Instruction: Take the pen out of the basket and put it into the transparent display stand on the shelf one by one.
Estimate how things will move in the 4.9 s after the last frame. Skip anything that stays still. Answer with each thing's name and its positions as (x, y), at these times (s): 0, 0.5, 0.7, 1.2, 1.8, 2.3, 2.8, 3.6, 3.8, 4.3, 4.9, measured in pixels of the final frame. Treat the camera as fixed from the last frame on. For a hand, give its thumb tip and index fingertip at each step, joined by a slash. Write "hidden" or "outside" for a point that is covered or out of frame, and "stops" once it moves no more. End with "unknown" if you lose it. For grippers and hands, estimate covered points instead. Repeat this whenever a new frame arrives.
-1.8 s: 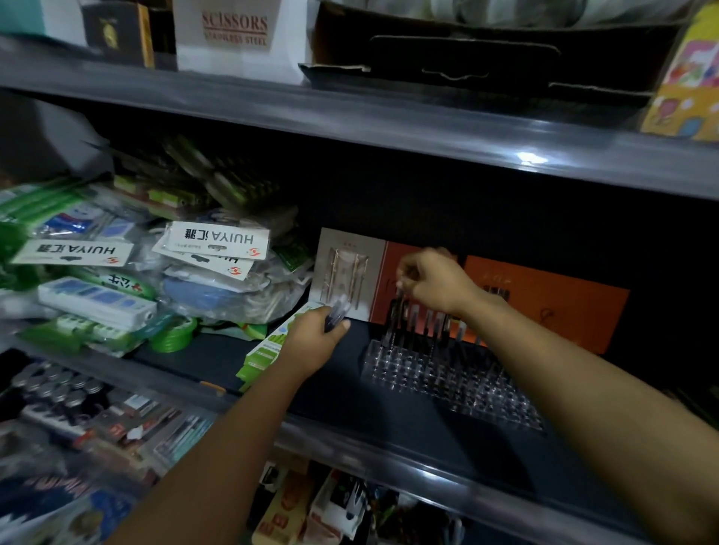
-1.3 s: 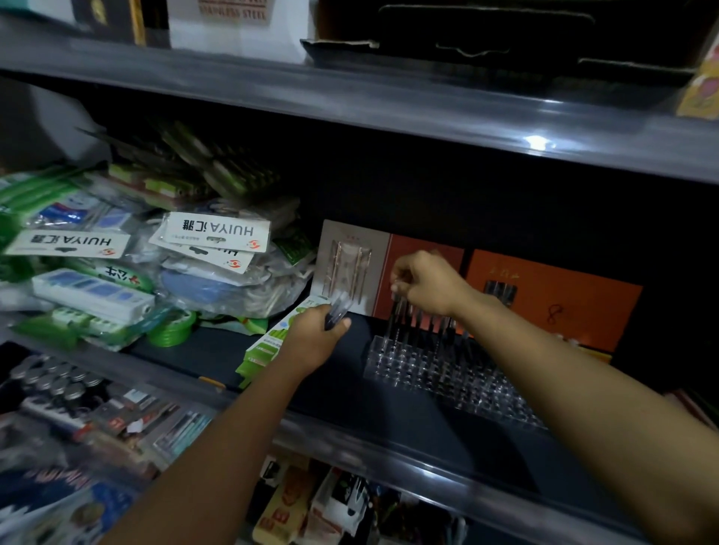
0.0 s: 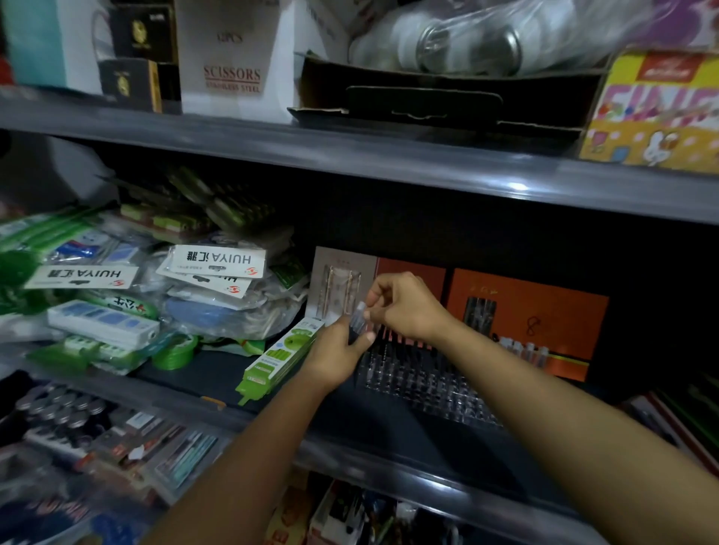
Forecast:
small bunch of black pens: (356, 324) (344, 317) (334, 313) (340, 317) (337, 317) (342, 322) (379, 330) hidden hidden hidden hidden
black pen with clear cap: hidden (371, 319) (381, 321) (383, 328) (375, 340) hidden hidden hidden hidden hidden hidden
black pen with clear cap: hidden hidden hidden hidden hidden hidden hidden (406, 332) (397, 331) (384, 333) hidden
left hand: (372, 330)/(366, 317) (351, 320)/(354, 326) (338, 317)/(339, 320) (348, 317)/(344, 308) (341, 322)/(333, 329) (348, 324)/(346, 324) (392, 332)/(389, 323) (367, 331)/(356, 338) (364, 324)/(356, 334) (346, 333)/(347, 339) (353, 333)/(359, 334)
right hand: (371, 313)/(370, 312) (397, 290)/(396, 288) (411, 282)/(406, 281) (406, 301)/(394, 302) (380, 319)/(377, 319) (370, 312)/(367, 307) (386, 315)/(389, 317) (433, 300)/(431, 306) (426, 307)/(416, 309) (404, 313)/(395, 316) (367, 317)/(366, 314)

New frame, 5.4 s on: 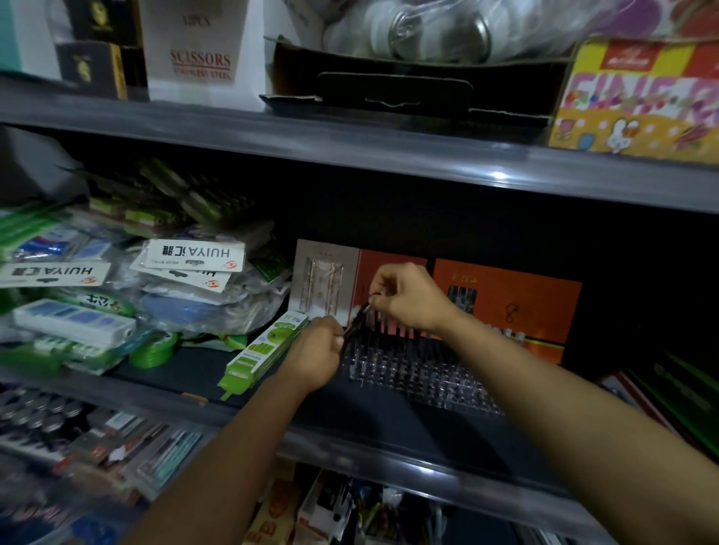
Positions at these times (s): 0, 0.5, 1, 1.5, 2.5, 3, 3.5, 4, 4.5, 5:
black pen with clear cap: (357, 321) (371, 328) (374, 328) (368, 336) hidden hidden hidden hidden hidden hidden
left hand: (337, 335)/(338, 335) (322, 353)/(329, 352) (314, 353)/(322, 354) (314, 354)/(323, 354) (264, 366)/(267, 365) outside outside outside outside outside
right hand: (375, 298)/(376, 299) (387, 298)/(386, 302) (381, 297)/(382, 299) (380, 309)/(377, 312) (299, 360)/(298, 357) (131, 538)/outside outside outside outside outside

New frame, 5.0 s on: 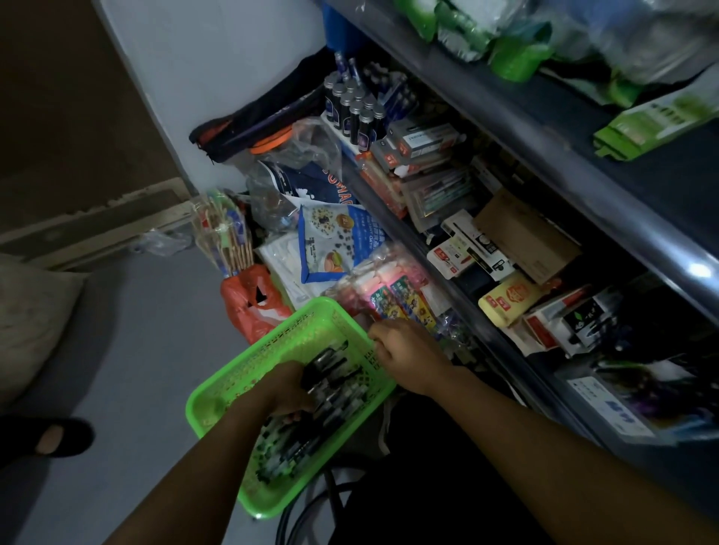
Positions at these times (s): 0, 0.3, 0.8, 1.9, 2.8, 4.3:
large bunch of black pens: (322, 366) (339, 342) (554, 207) outside outside outside
left hand: (305, 406)/(305, 398) (327, 375)/(325, 374) (531, 258)/(525, 254) outside outside outside
right hand: (377, 337)/(377, 339) (398, 318)/(396, 325) (700, 203)/(674, 206) outside outside outside

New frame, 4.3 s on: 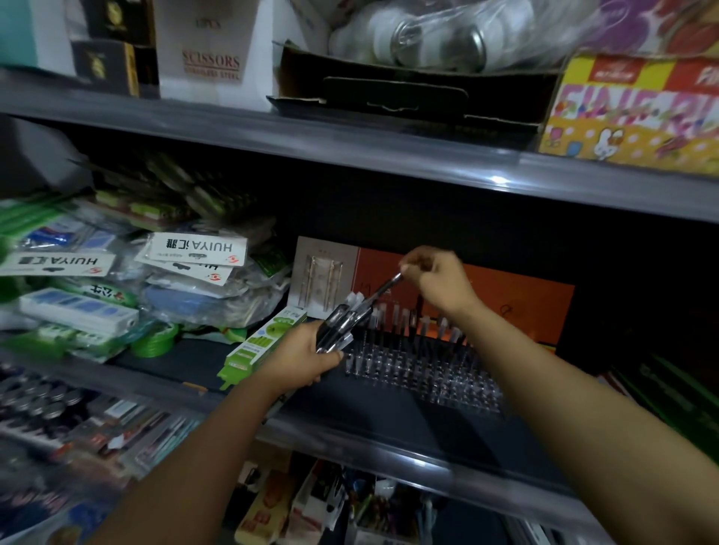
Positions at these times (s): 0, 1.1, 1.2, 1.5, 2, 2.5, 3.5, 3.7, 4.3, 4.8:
large bunch of black pens: (336, 327) (335, 320) (336, 320) (341, 319) (373, 320) (356, 321) (352, 316) (351, 317) (350, 316) (362, 321)
black pen with clear cap: (375, 297) (376, 330) (375, 330) hidden hidden hidden hidden hidden hidden hidden
black pen with clear cap: hidden hidden hidden hidden (387, 311) (414, 313) (391, 323) (390, 328) hidden hidden
left hand: (344, 350)/(342, 340) (345, 338)/(341, 332) (346, 340)/(343, 333) (351, 341)/(348, 332) (382, 344)/(382, 330) (365, 340)/(364, 331) (361, 334)/(360, 328) (361, 333)/(362, 326) (360, 335)/(360, 329) (374, 340)/(375, 328)
right hand: (404, 266)/(398, 268) (391, 310)/(380, 310) (392, 314)/(379, 311) (380, 298)/(374, 292) (402, 289)/(406, 293) (438, 275)/(438, 276) (400, 290)/(397, 289) (399, 303)/(391, 305) (394, 308)/(383, 301) (394, 283)/(393, 289)

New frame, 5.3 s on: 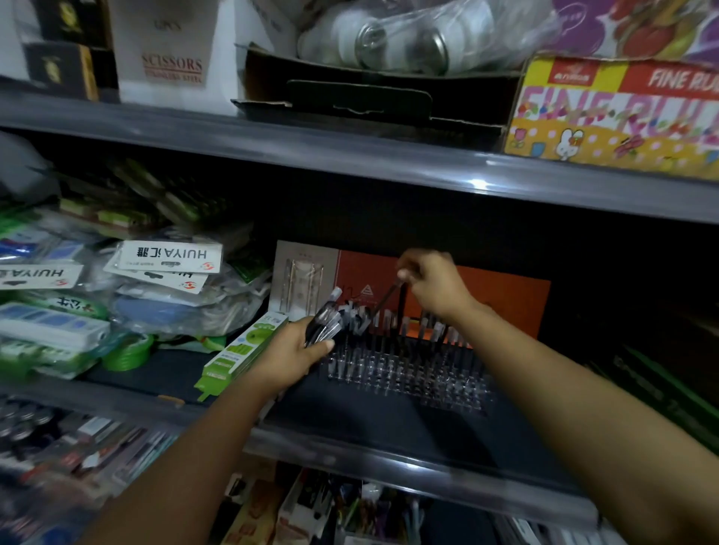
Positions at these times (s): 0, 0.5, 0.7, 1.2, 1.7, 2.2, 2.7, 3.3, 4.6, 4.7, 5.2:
large bunch of black pens: (324, 324) (328, 322) (328, 323) (330, 323) (352, 325) (355, 331) (362, 314) (347, 317) (358, 307) (354, 308) (350, 314)
black pen with clear cap: (381, 305) (370, 323) (367, 330) (365, 335) hidden hidden hidden hidden hidden hidden hidden
black pen with clear cap: hidden hidden hidden hidden (359, 307) (391, 301) (405, 321) (379, 327) hidden hidden hidden
left hand: (334, 338)/(337, 324) (338, 337)/(338, 325) (339, 339)/(341, 327) (340, 340)/(344, 328) (363, 340)/(366, 325) (365, 346)/(366, 331) (373, 329)/(375, 317) (360, 329)/(362, 317) (368, 317)/(367, 315) (360, 316)/(361, 314) (355, 326)/(361, 326)
right hand: (407, 274)/(399, 274) (391, 305)/(376, 297) (380, 315)/(372, 307) (375, 317)/(366, 320) (364, 295)/(360, 286) (425, 266)/(421, 274) (421, 289)/(423, 299) (389, 312)/(384, 311) (399, 295)/(401, 299) (408, 288)/(406, 293) (401, 291)/(398, 296)

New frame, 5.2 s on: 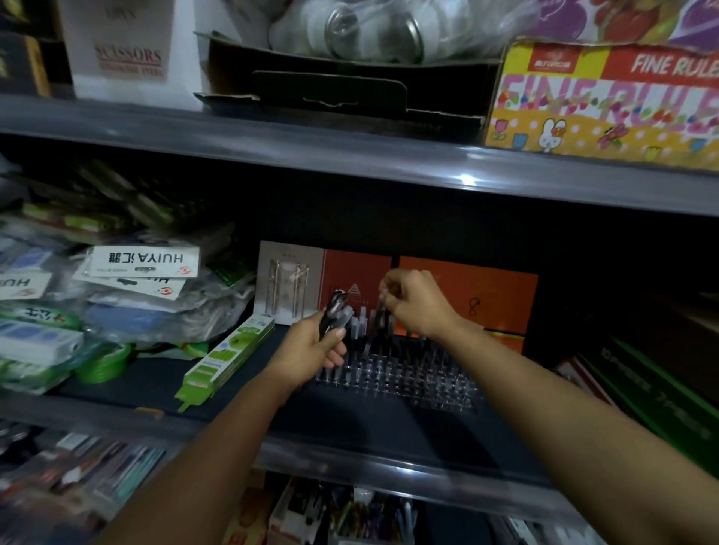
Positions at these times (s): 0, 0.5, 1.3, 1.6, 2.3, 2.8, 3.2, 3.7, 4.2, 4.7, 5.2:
large bunch of black pens: (334, 316) (324, 320) (330, 318) (345, 315) (340, 317) (332, 325) (332, 326) (345, 329) (335, 339) (329, 324) (333, 321)
black pen with clear cap: hidden hidden hidden (362, 322) (386, 325) (375, 334) (371, 337) hidden hidden hidden hidden
black pen with silver trim: hidden hidden hidden hidden hidden hidden hidden (354, 320) (361, 315) (394, 333) (380, 328)
left hand: (340, 328)/(345, 328) (332, 331)/(335, 330) (340, 330)/(344, 326) (357, 325)/(363, 328) (346, 326)/(355, 333) (341, 331)/(351, 335) (342, 334)/(348, 339) (357, 336)/(355, 346) (349, 342)/(341, 356) (337, 329)/(341, 330) (340, 326)/(346, 329)
right hand: (386, 291)/(383, 295) (370, 302)/(370, 306) (350, 313)/(348, 308) (369, 309)/(371, 310) (395, 291)/(398, 296) (388, 317)/(380, 316) (382, 322)/(375, 324) (360, 323)/(352, 307) (386, 292)/(384, 294) (413, 294)/(410, 299) (389, 298)/(386, 299)

